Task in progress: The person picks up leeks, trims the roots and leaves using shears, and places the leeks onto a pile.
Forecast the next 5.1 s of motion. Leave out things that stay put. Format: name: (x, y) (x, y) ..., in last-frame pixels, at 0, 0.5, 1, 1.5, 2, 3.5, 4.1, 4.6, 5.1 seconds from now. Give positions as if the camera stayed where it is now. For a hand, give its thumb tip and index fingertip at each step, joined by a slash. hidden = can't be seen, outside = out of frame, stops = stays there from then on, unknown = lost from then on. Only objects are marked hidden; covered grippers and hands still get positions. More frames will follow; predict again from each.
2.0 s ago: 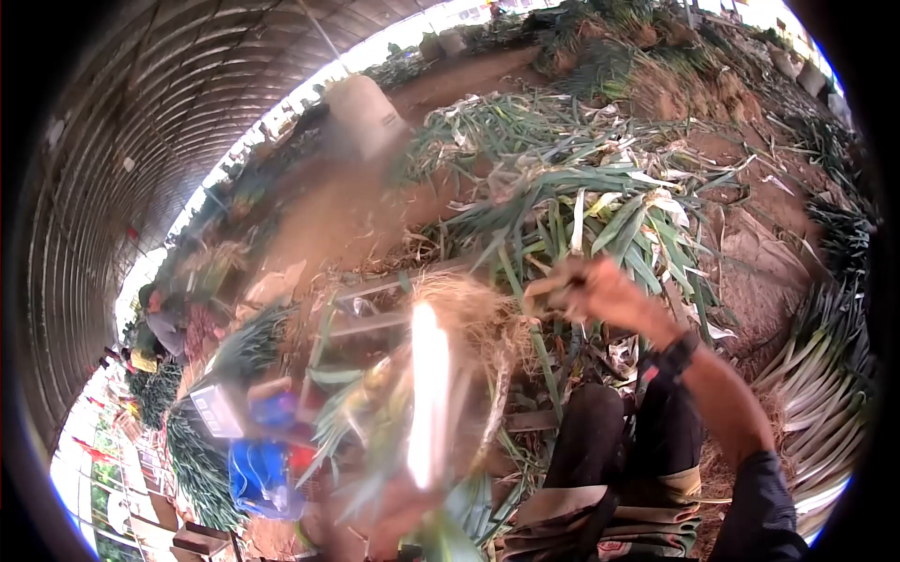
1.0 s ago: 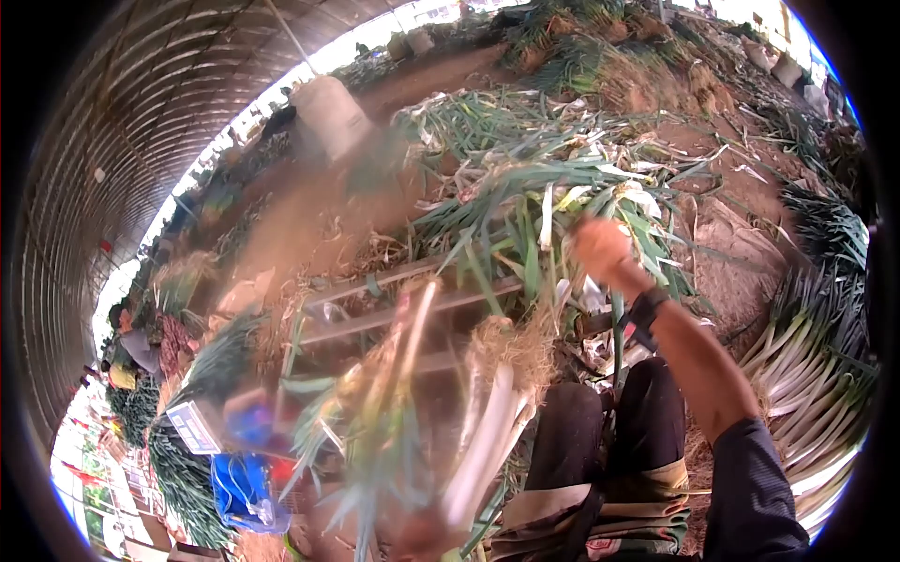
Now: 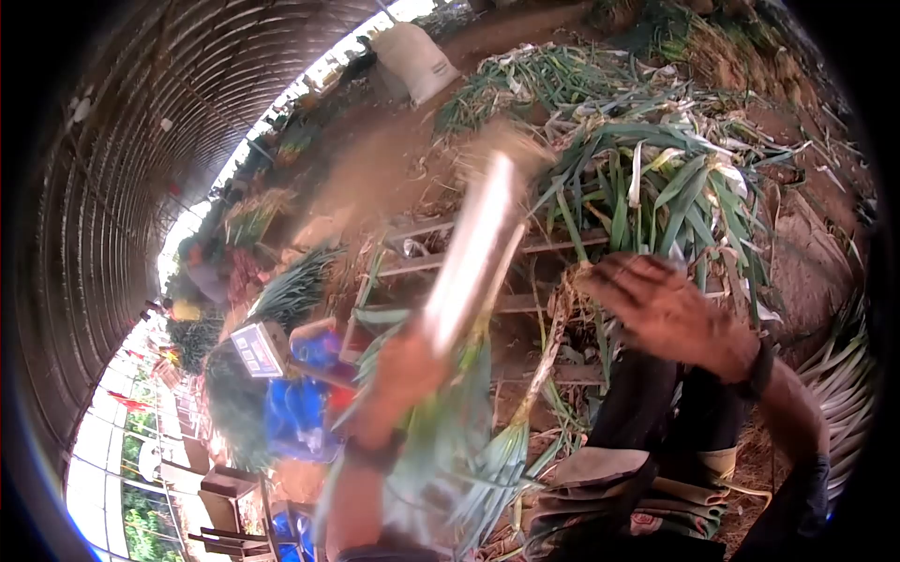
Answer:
bunch of peeled leeks: (442, 326) (573, 366) (827, 284) hidden hidden hidden hidden hidden hidden
dark shears-like tool with hose: hidden hidden hidden hidden hidden (649, 322) (665, 305) (611, 346) (585, 392)
thick leek with bushy roots: (526, 407) hidden hidden hidden hidden (548, 328) (557, 330) (562, 338) (562, 342)
left hand: (443, 363)/(425, 322) (560, 366)/(568, 344) (755, 290)/(808, 247) (622, 279)/(630, 247) (569, 340)/(569, 309) (546, 347)/(538, 339) (547, 331)/(538, 325) (551, 332)/(540, 331) (546, 337)/(538, 331)
right hand: (623, 311)/(591, 281) (617, 353)/(590, 326) (798, 333)/(812, 289) unknown

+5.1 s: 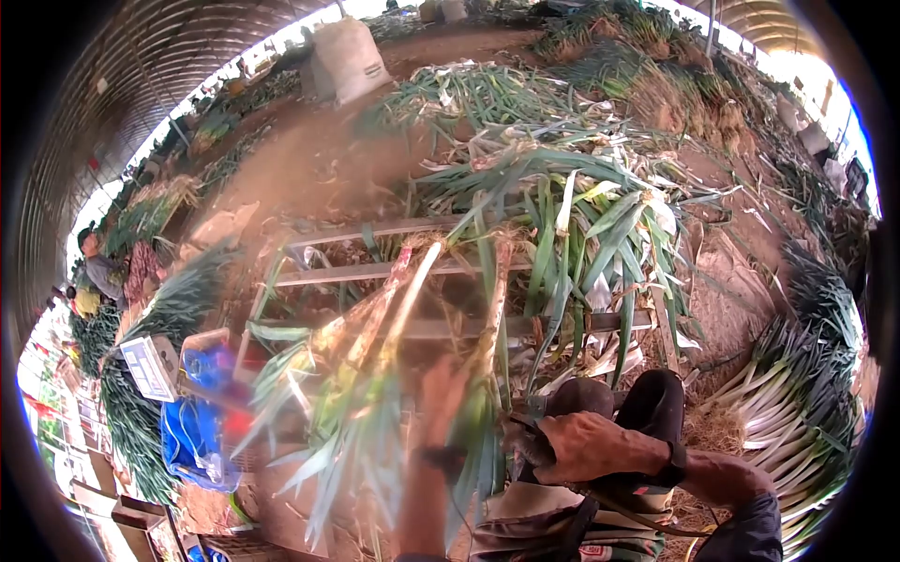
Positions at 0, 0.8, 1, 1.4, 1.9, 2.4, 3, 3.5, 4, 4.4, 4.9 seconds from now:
dark shears-like tool with hose: (527, 438) (531, 431) (528, 414) (523, 367) (511, 323) (511, 320) (548, 431) (547, 424) (541, 404) (557, 429) (541, 446)
thick leek with bushy roots: (482, 374) (488, 371) (488, 370) (488, 371) (489, 364) (487, 363) (482, 382) (490, 379) (494, 367) (488, 372) (498, 382)
left hand: (465, 369)/(456, 362) (469, 369)/(459, 365) (465, 369)/(457, 362) (455, 375)/(453, 364) (463, 376)/(463, 367) (474, 375)/(467, 372) (498, 405)/(475, 376) (501, 400)/(498, 381) (501, 386)/(484, 372) (468, 389)/(449, 362) (469, 387)/(458, 363)
right hand: (536, 473)/(547, 439) (541, 462)/(561, 433) (536, 448)/(558, 418) (529, 395)/(531, 353) (528, 346)/(527, 321) (525, 343)/(536, 327) (565, 454)/(562, 426) (565, 453)/(559, 419) (551, 443)/(562, 413) (576, 463)/(561, 433) (562, 477)/(570, 444)

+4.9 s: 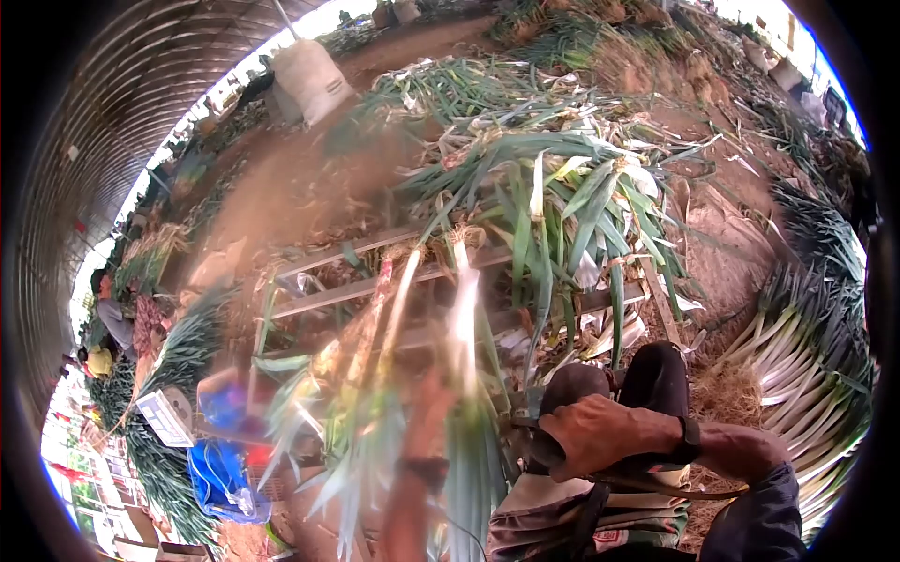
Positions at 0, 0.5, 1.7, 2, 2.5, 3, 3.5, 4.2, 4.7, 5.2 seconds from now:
dark shears-like tool with hose: (534, 441) (501, 370) (528, 384) (518, 397) (490, 424) (487, 440) (482, 427) (463, 365) (455, 322) (472, 363)
thick leek with bushy roots: (468, 389) (456, 375) (498, 367) (514, 389) stops
slender pale leek: (384, 365) (384, 365) (384, 365) (384, 365) (389, 379) (432, 391) (435, 396) (436, 391) stops
left hand: (462, 390)/(450, 367) (455, 386)/(434, 359) (512, 377)/(499, 364) (444, 391)/(438, 378) (428, 404)/(409, 400) (474, 423)/(471, 408) (475, 423)/(482, 406) (464, 421)/(467, 415) (463, 420)/(466, 410) (442, 408)/(417, 389)
right hand: (558, 470)/(565, 436) (516, 398)/(502, 352) (557, 424)/(528, 360) (535, 434)/(507, 379) (508, 458)/(481, 401) (507, 470)/(490, 429) (502, 458)/(501, 421) (473, 390)/(460, 337) (460, 340)/(461, 323) (484, 396)/(478, 358)

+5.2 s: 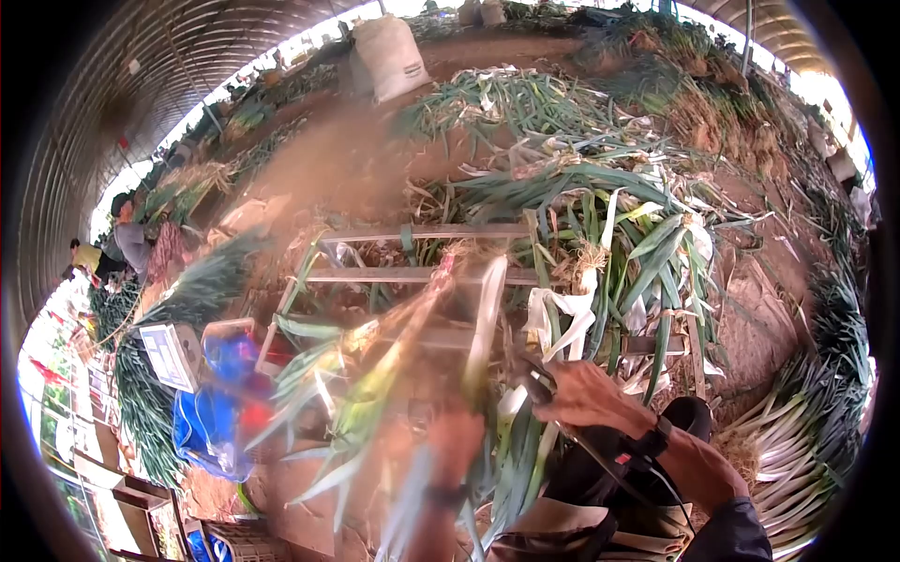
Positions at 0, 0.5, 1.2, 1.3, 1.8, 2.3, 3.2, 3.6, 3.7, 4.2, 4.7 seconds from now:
dark shears-like tool with hose: (534, 381) (549, 456) (564, 461) (565, 460) (570, 466) (536, 452) (553, 464) (569, 449) (567, 445) (544, 451) (531, 451)
slender pale leek: (471, 391) (474, 392) (495, 398) (497, 400) (498, 406) (499, 405) (495, 407) (514, 409) (524, 407) (532, 408) (532, 408)
left hand: (475, 417)/(454, 392) (478, 401)/(443, 376) (490, 415)/(463, 389) (491, 418)/(465, 391) (478, 422)/(464, 398) (487, 417)/(478, 410) (469, 411)/(464, 386) (490, 409)/(479, 387) (508, 418)/(499, 393) (404, 387)/(393, 377) (445, 414)/(440, 403)
right hand: (541, 415)/(540, 376) (559, 492)/(561, 453) (572, 495)/(577, 460) (572, 493)/(578, 457) (576, 493)/(559, 456) (544, 484)/(531, 436) (563, 493)/(539, 446) (579, 481)/(563, 428) (578, 479)/(563, 426) (557, 486)/(551, 446) (543, 486)/(536, 441)

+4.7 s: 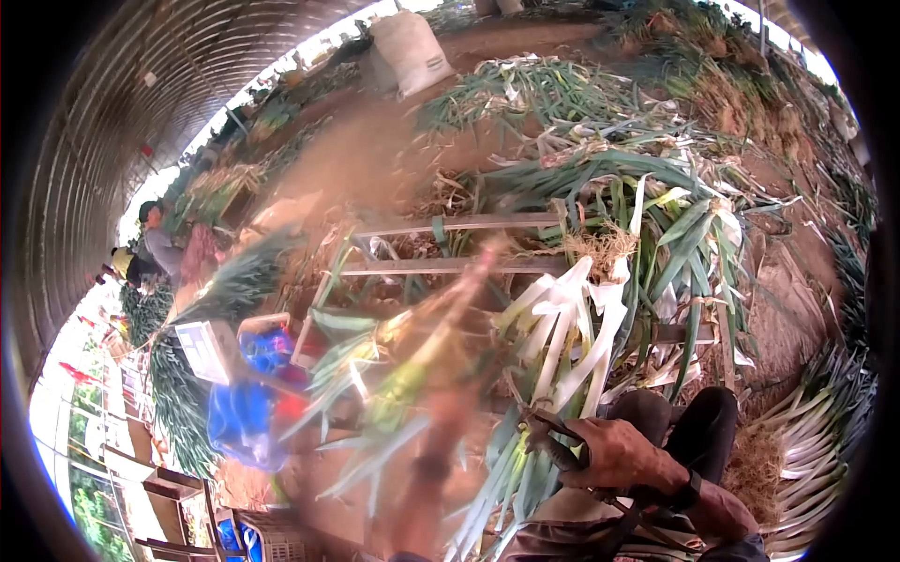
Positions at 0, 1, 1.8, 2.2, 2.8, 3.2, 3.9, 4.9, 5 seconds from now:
dark shears-like tool with hose: (557, 438) (561, 429) (554, 432) (544, 459) (532, 449) (523, 405) (510, 342) (558, 469) (553, 475)
leek with reddish skin: (425, 358) (439, 360) (480, 376) (481, 396) (484, 408) (486, 400) (488, 380) (490, 415) (485, 416)
left hand: (477, 402)/(472, 391) (454, 391)/(453, 376) (475, 396)/(456, 385) (463, 415)/(462, 395) (482, 423)/(475, 404) (484, 417)/(471, 409) (492, 394)/(482, 393) (479, 404)/(484, 390) (481, 403)/(480, 386)
right hand: (567, 473)/(562, 428) (569, 467)/(569, 420) (564, 470)/(568, 431) (547, 489)/(534, 455) (544, 481)/(532, 434) (533, 437)/(531, 393) (522, 378)/(518, 350) (573, 507)/(565, 465) (571, 510)/(563, 470)

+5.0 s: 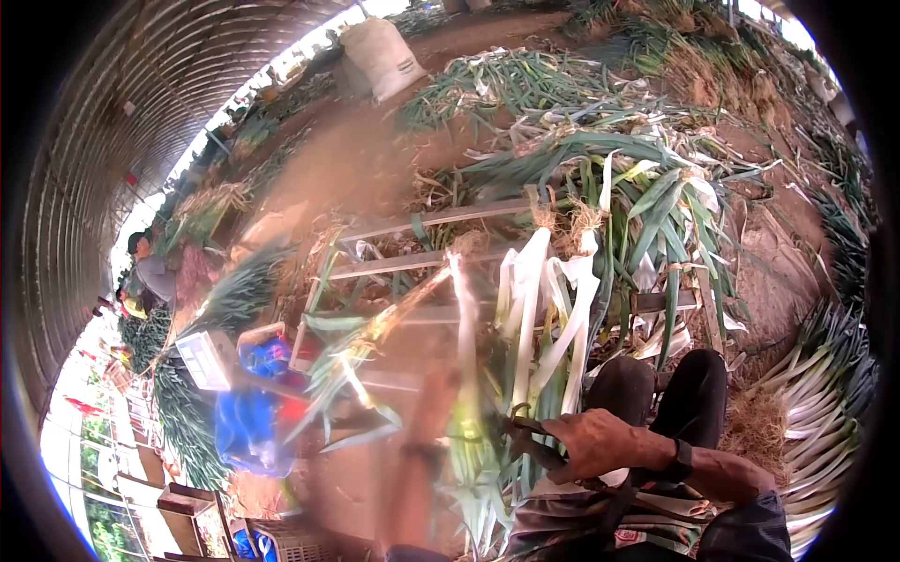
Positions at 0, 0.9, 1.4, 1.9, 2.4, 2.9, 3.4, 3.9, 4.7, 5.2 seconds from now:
dark shears-like tool with hose: (534, 443) (503, 404) (489, 363) (532, 428) (579, 392) (652, 329) hidden hidden hidden hidden
thick leek with bushy roots: (572, 391) (572, 391) (572, 391) (572, 391) (572, 391) (572, 391) (572, 391) (573, 363) (552, 373) (555, 356)
slender pale leek: (520, 386) (520, 386) (520, 386) (520, 386) (520, 386) (520, 386) (526, 357) (514, 343) (521, 357) (544, 337)
leek with reddish skin: (468, 393) (463, 389) (461, 396) (451, 401) (474, 391) (496, 378) (506, 358) (501, 343) (512, 341) (522, 326)
left hand: (466, 384)/(465, 368) (476, 414)/(457, 402) (483, 427)/(462, 402) (470, 423)/(441, 403) (491, 413)/(470, 397) (503, 390)/(490, 382) (534, 368)/(506, 356) (529, 363)/(502, 344) (539, 376)/(522, 347) (558, 379)/(520, 340)
right hand: (555, 476)/(544, 438) (514, 433)/(500, 382) (496, 396)/(508, 371) (548, 452)/(525, 413) (587, 421)/(571, 363) (657, 357)/(666, 335) (596, 340)/(600, 331) (579, 339)/(576, 330) (542, 306)/(549, 329) (539, 347)/(540, 336)

